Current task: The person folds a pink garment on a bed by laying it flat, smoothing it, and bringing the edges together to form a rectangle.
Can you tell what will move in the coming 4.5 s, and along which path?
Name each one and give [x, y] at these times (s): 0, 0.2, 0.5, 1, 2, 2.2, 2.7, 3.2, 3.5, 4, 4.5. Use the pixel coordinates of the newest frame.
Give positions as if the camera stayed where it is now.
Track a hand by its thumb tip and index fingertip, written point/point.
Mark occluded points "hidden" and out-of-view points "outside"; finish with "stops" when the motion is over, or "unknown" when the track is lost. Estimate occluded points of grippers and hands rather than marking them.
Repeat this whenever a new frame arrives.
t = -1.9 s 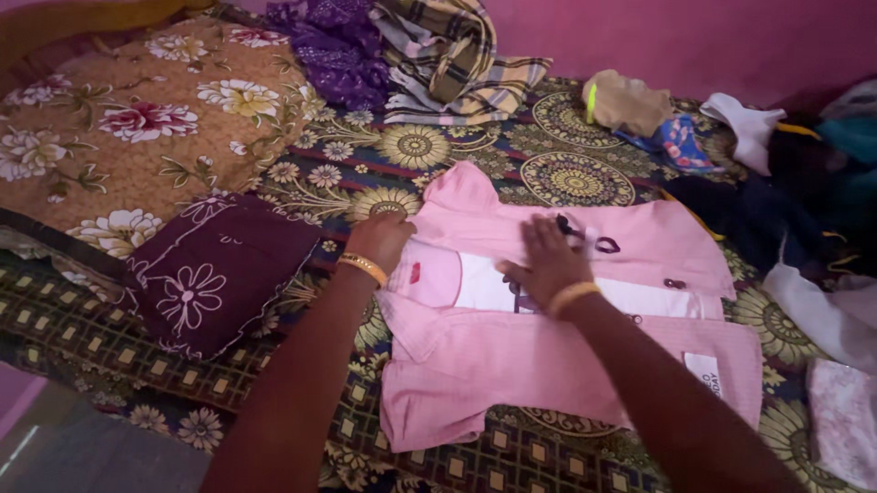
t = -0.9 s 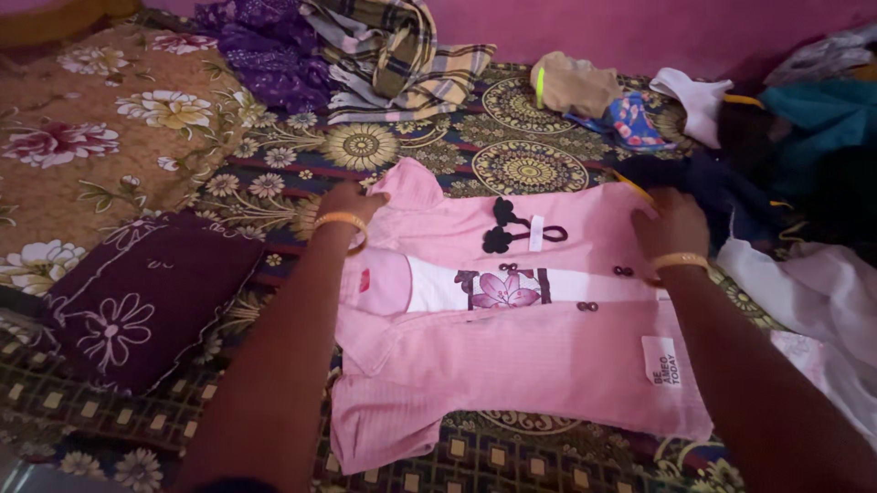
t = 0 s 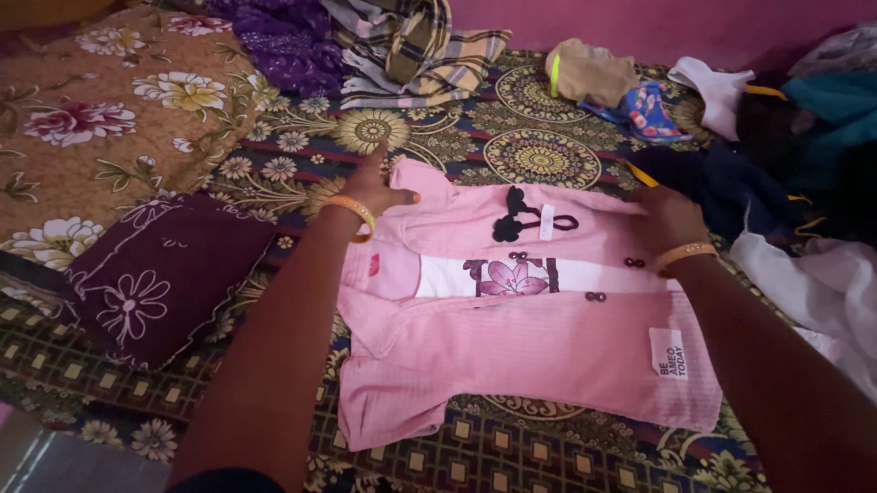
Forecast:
pink short-sleeved shirt with white floral inset: [518, 299] [520, 297] [514, 301] [509, 350] [518, 365] [517, 366] [516, 348] [515, 344] [510, 344] [510, 333] [510, 336]
left hand: [412, 200]/[384, 139] [398, 192]/[387, 171] [371, 230]/[372, 213] [353, 408]/[372, 381] [374, 425]/[394, 407] [374, 435]/[395, 415] [449, 328]/[452, 296] [450, 353]/[414, 286] [447, 350]/[413, 286] [444, 343]/[413, 282] [443, 342]/[412, 284]
right hand: [633, 216]/[631, 201] [643, 212]/[643, 205] [666, 246]/[666, 230] [678, 373]/[669, 361] [680, 449]/[686, 427] [673, 454]/[671, 424] [443, 322]/[468, 281] [612, 324]/[672, 288] [707, 305]/[723, 288] [699, 324]/[707, 317] [704, 303]/[714, 296]

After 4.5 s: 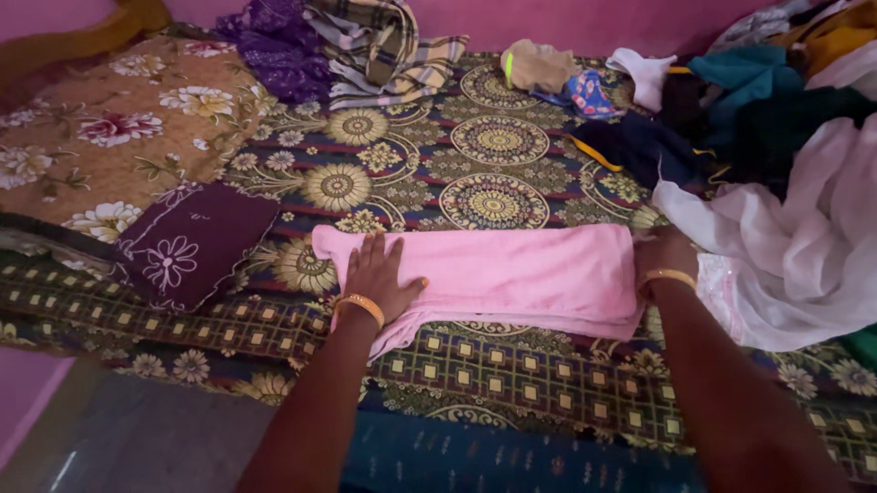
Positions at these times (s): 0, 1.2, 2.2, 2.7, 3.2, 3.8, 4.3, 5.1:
pink short-sleeved shirt with white floral inset: [482, 278] [476, 278] [487, 274] [483, 271] [496, 268] [492, 267] [491, 269] [471, 249]
left hand: [424, 281]/[396, 237] [421, 272]/[410, 249] [301, 231]/[294, 228] [332, 222]/[340, 226] [349, 226]/[352, 222] [360, 249]/[355, 221] [354, 248]/[358, 218] [360, 238]/[356, 227]
right hand: [643, 238]/[652, 233] [492, 264]/[504, 245] [468, 255]/[493, 226] [325, 248]/[340, 224] [385, 220]/[383, 219] [374, 214]/[378, 201] [395, 208]/[413, 204] [407, 117]/[395, 100]

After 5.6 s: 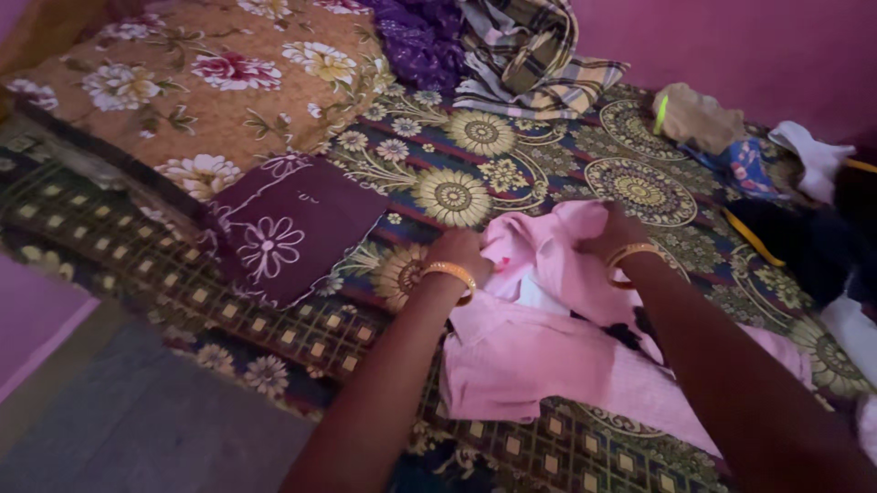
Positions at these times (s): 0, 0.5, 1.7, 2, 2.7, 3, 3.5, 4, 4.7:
pink short-sleeved shirt with white floral inset: [610, 329] [614, 320] [622, 325] [617, 321] [611, 338] [614, 331] [605, 333] [628, 330] [625, 327]
left hand: [497, 266]/[479, 254] [496, 247]/[481, 233] [476, 241]/[470, 229] [502, 216]/[490, 183] [513, 180]/[509, 178] [520, 212]/[512, 194] [546, 189]/[522, 163] [546, 165]/[532, 141] [490, 437]/[495, 341]
right hand: [575, 244]/[610, 206] [548, 162]/[551, 152] [539, 213]/[540, 171] [596, 270]/[611, 237] [737, 288]/[740, 289] [738, 315]/[765, 294] [757, 283]/[763, 274] [792, 264]/[811, 251] [672, 421]/[724, 372]

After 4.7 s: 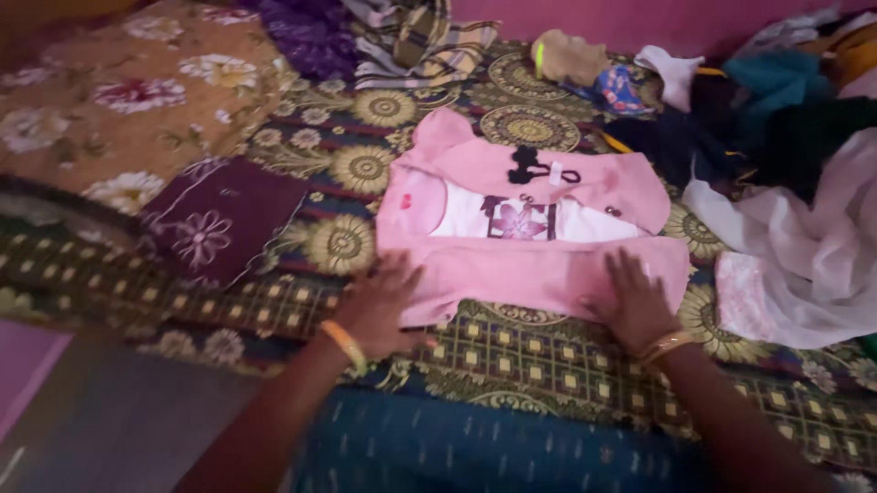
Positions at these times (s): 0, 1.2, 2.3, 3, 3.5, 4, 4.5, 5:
left hand: [428, 343]/[419, 266] [455, 291]/[455, 258] [437, 262]/[436, 247] [414, 222]/[421, 218] [420, 212]/[428, 204] [456, 247]/[454, 236] [443, 263]/[444, 249] [420, 219]/[417, 215]
right hand: [585, 301]/[618, 250] [472, 314]/[478, 315] [512, 271]/[505, 255] [503, 234]/[503, 227] [510, 227]/[512, 223] [483, 257]/[495, 228] [534, 285]/[566, 239] [447, 230]/[456, 213]

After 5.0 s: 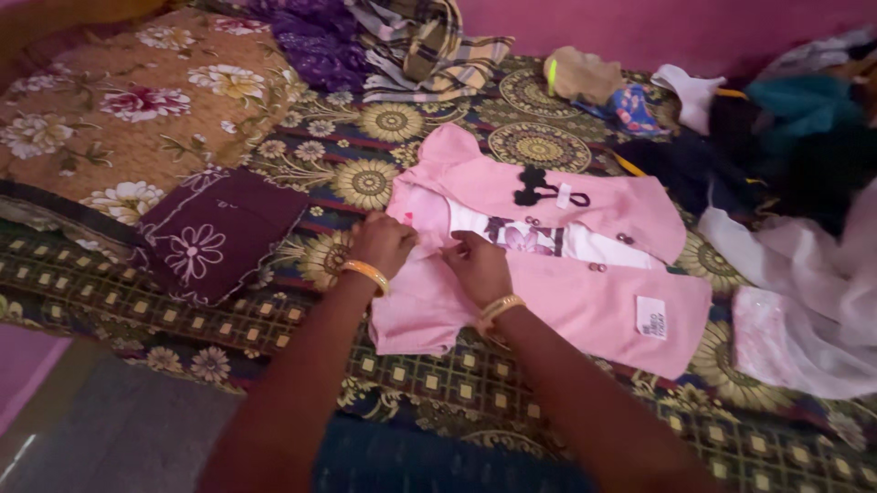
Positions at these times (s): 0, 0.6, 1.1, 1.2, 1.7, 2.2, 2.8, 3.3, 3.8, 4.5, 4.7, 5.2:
left hand: [416, 242]/[413, 237] [403, 242]/[397, 237] [429, 254]/[432, 233] [443, 275]/[444, 248] [453, 297]/[439, 249] [462, 307]/[436, 246] [455, 306]/[434, 246] [426, 314]/[421, 281] [455, 314]/[458, 275] [427, 324]/[422, 281] [409, 357]/[404, 337] [418, 296]/[414, 267]
right hand: [443, 254]/[452, 236] [437, 246]/[446, 225] [455, 266]/[466, 237] [456, 285]/[472, 244] [534, 308]/[571, 266] [452, 297]/[488, 253] [571, 328]/[601, 280] [474, 342]/[483, 325] [457, 355]/[461, 347] [455, 359]/[468, 339] [455, 356]/[464, 344] [459, 309]/[468, 286]

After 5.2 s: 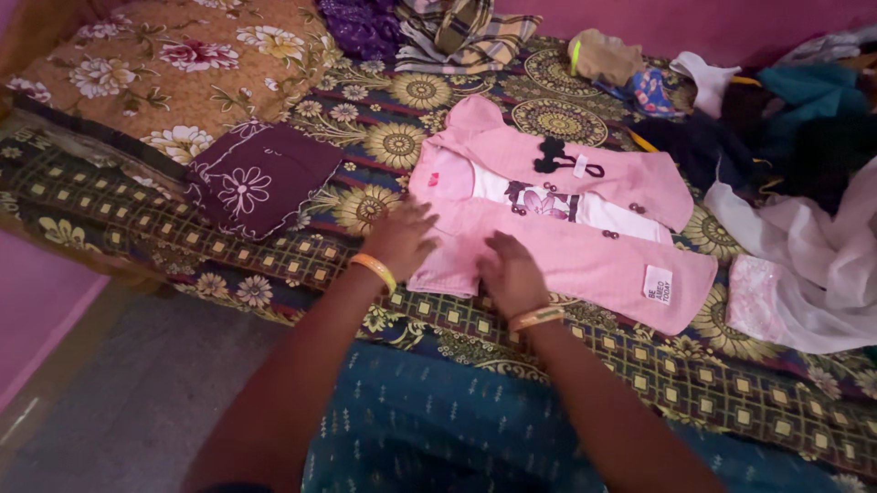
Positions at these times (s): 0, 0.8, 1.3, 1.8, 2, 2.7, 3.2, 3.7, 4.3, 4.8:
left hand: [439, 243]/[437, 218] [419, 250]/[407, 245] [454, 254]/[450, 222] [453, 252]/[448, 219] [455, 257]/[448, 217] [469, 293]/[476, 277] [467, 267]/[468, 250] [480, 276]/[468, 216] [479, 270]/[459, 215] [454, 213]/[453, 202]
right hand: [478, 254]/[486, 236] [465, 298]/[482, 290] [470, 303]/[488, 306] [471, 306]/[484, 310] [494, 291]/[501, 295] [490, 278]/[491, 271] [494, 268]/[497, 259] [445, 239]/[473, 209] [570, 276]/[596, 235] [492, 219]/[492, 212]

